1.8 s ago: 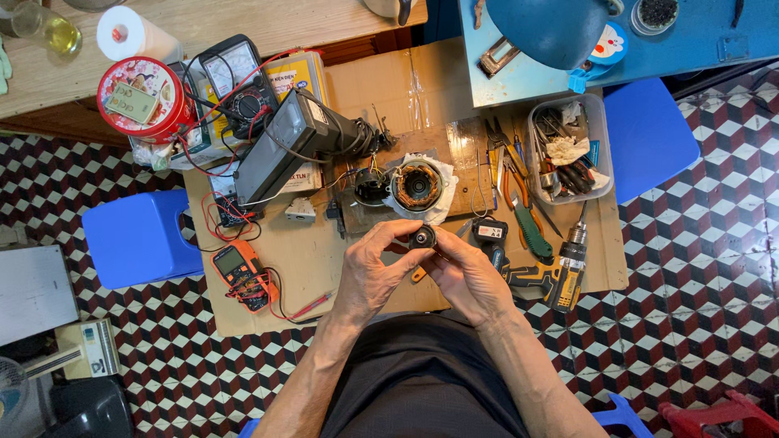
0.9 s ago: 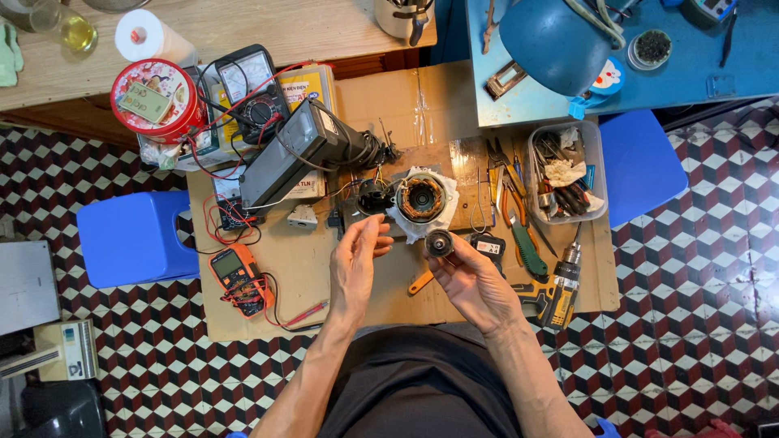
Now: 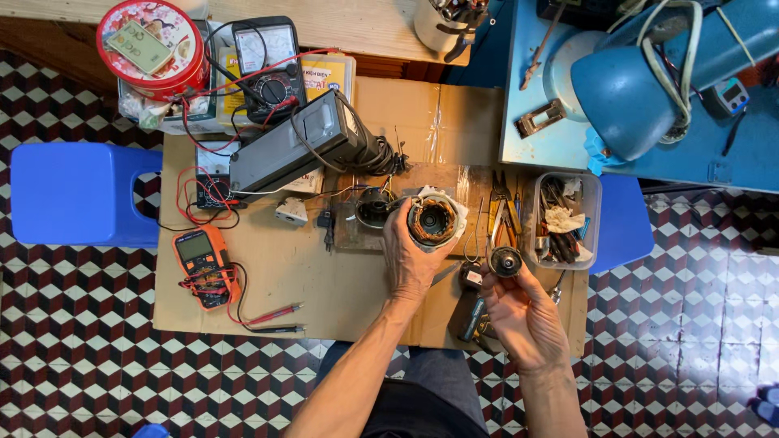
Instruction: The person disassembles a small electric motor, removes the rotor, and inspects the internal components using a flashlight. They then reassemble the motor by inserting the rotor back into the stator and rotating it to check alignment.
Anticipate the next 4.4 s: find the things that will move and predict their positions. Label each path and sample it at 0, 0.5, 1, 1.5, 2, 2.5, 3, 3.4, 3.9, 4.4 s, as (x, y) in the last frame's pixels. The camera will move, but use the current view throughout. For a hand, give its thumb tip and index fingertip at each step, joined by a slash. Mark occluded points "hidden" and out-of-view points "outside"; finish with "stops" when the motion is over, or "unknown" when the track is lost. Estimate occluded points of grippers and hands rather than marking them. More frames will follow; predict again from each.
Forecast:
small black motor rotor with bearing: (505, 262) (470, 227) (430, 229) (374, 253) (366, 263) (381, 254) (399, 262) (414, 262) (410, 267) (390, 273)
round metal motor stator housing with copper windings: (432, 220) (401, 225) (371, 229) (331, 250) (330, 263) (342, 253) (357, 264) (369, 261) (349, 277) (341, 279)
left hand: (456, 239)/(408, 200) (415, 250)/(373, 202) (357, 238)/(356, 215) (296, 240)/(334, 226) (291, 243)/(330, 236) (307, 229)/(344, 228) (323, 245)/(358, 247) (340, 239)/(369, 241) (314, 260)/(348, 251) (309, 260)/(346, 251)
right hand: (522, 266)/(509, 259) (489, 224)/(477, 219) (449, 227)/(437, 221) (396, 248)/(381, 246) (388, 259)/(370, 255) (403, 252)/(385, 247) (419, 262)/(404, 254) (434, 263)/(420, 255) (431, 269)/(418, 261) (411, 271)/(395, 266)

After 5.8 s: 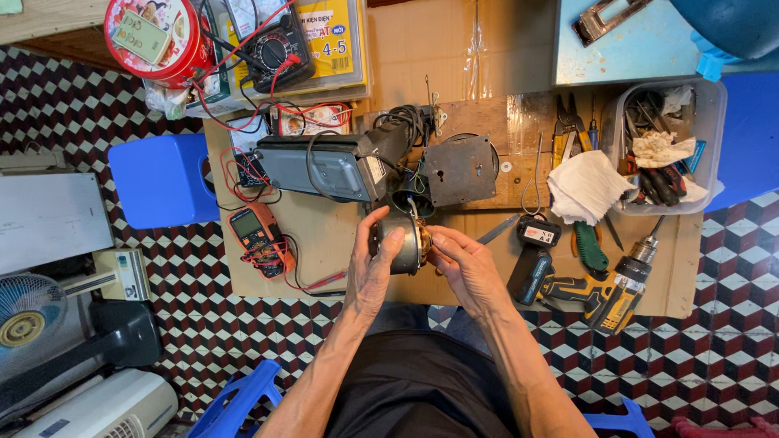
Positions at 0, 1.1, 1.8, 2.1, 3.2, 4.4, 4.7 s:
round metal motor stator housing with copper windings: (400, 246) (433, 242) (439, 249) (441, 249) (432, 249) (440, 246) (442, 244)
left hand: (395, 232)/(388, 210) (461, 261)/(416, 203) (465, 269)/(424, 205) (467, 270)/(423, 206) (457, 271)/(416, 205) (469, 269)/(423, 209) (475, 270)/(427, 207)
right hand: (442, 239)/(427, 230) (440, 250)/(431, 237) (446, 248)/(435, 241) (448, 250)/(438, 242) (448, 253)/(433, 245) (478, 253)/(449, 247) (493, 240)/(443, 240)

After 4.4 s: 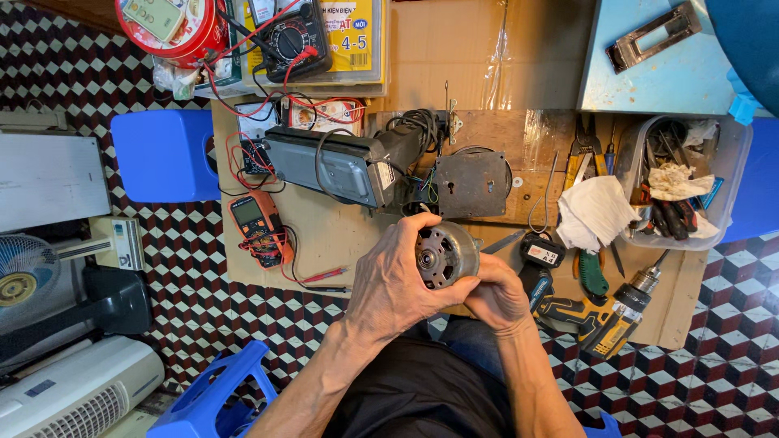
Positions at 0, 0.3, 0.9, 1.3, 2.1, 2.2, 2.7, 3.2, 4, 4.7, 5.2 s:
round metal motor stator housing with copper windings: (446, 255) (448, 254) (443, 253) (453, 250) (451, 247) (450, 248) (450, 247) (449, 245) (450, 236) (455, 232) (449, 236)
left hand: (474, 284)/(433, 218) (479, 285)/(437, 217) (397, 247)/(417, 239) (412, 243)/(445, 237) (409, 245)/(442, 238) (411, 246)/(440, 239) (421, 250)/(441, 230) (428, 253)/(433, 224) (435, 246)/(432, 218) (438, 245)/(437, 205) (432, 247)/(446, 215)
right hand: (482, 265)/(453, 255) (499, 255)/(448, 248) (484, 250)/(461, 237) (491, 249)/(472, 237) (488, 247)/(471, 234) (487, 245)/(472, 233) (488, 244)/(471, 233) (483, 240)/(466, 210) (487, 230)/(470, 203) (451, 276)/(474, 193) (449, 280)/(466, 197)

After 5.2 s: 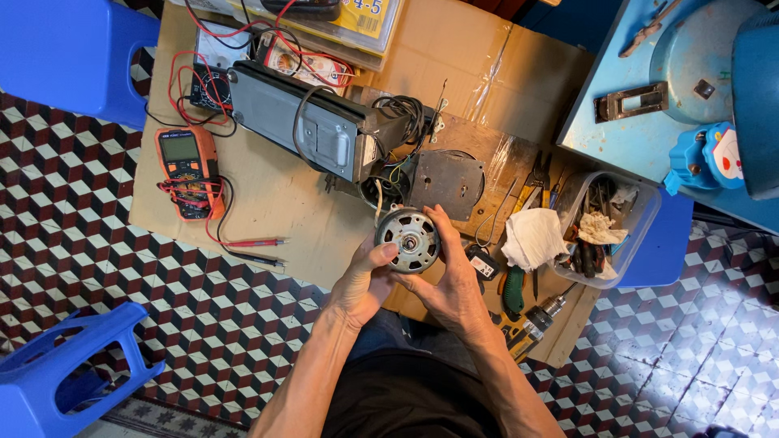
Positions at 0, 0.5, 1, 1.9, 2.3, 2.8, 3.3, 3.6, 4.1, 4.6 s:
round metal motor stator housing with copper windings: (407, 240) (406, 241) (411, 240) (419, 237) (419, 237) (418, 232) (429, 232) stops
left hand: (392, 247)/(406, 219) (395, 249)/(393, 208) (402, 246)/(399, 209) (414, 244)/(408, 204) (411, 244)/(405, 204) (410, 238)/(404, 199) (428, 238)/(418, 199) (427, 238)/(419, 198) (429, 236)/(423, 197) (426, 231)/(428, 194)
right hand: (395, 281)/(433, 207) (492, 210)/(494, 200) (491, 202)/(486, 196) (438, 247)/(438, 237) (520, 227)/(520, 221) (481, 214)/(486, 208) (444, 249)/(448, 235) stops

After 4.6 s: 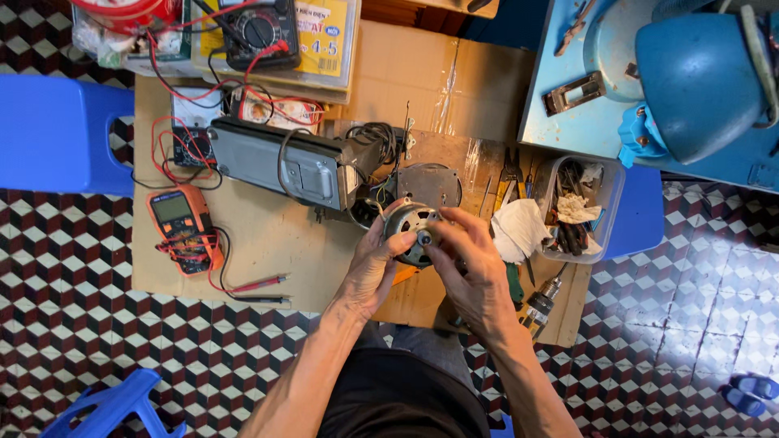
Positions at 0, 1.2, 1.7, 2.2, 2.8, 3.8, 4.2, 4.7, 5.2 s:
round metal motor stator housing with copper windings: (414, 234) (414, 231) (413, 231) (411, 229) (411, 228) (390, 235) (401, 237) (403, 236) (388, 235)
left hand: (408, 236)/(405, 202) (404, 234)/(407, 203) (401, 233)/(405, 203) (400, 232)/(404, 201) (396, 228)/(399, 201) (386, 240)/(380, 211) (413, 253)/(388, 210) (406, 251)/(392, 210) (371, 243)/(386, 219)
right hand: (427, 253)/(431, 233) (419, 248)/(425, 231) (417, 241)/(432, 229) (414, 240)/(424, 231) (426, 242)/(424, 223) (402, 249)/(405, 241) (417, 248)/(419, 241) (419, 244)/(423, 237) (444, 249)/(457, 222)

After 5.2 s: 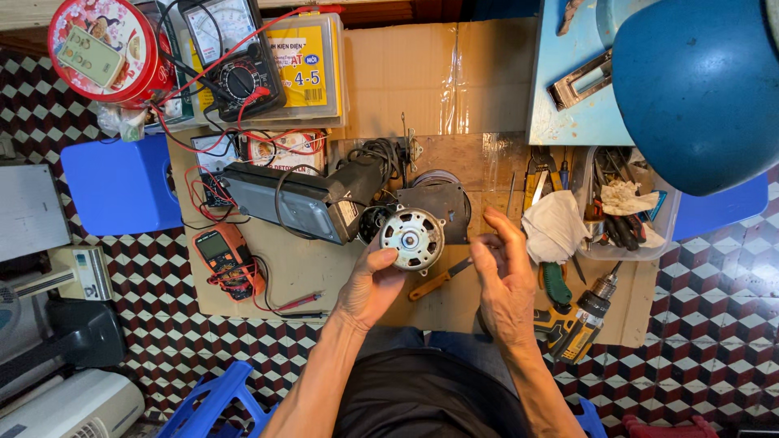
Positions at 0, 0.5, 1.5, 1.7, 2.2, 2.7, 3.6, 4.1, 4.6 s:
small black motor rotor with bearing: hidden hidden hidden hidden (439, 252) (432, 256) (444, 219) (461, 188) (450, 192)
round metal motor stator housing with copper windings: (411, 238) (411, 239) (424, 255) (429, 254) (437, 253) (429, 259) (442, 221) (458, 188) (450, 193)
left hand: (392, 252)/(410, 220) (394, 257)/(408, 211) (392, 251)/(410, 226) (378, 232)/(412, 230) (387, 262)/(390, 243) (399, 275)/(390, 250) (410, 239)/(425, 210) (435, 208)/(439, 182) (434, 210)/(421, 183)
right hand: (474, 247)/(487, 214) (404, 281)/(445, 206) (402, 282)/(449, 229) (419, 271)/(446, 230) (471, 247)/(434, 237) (462, 249)/(425, 239) (477, 200)/(432, 212) (500, 161)/(456, 179) (641, 229)/(648, 225)

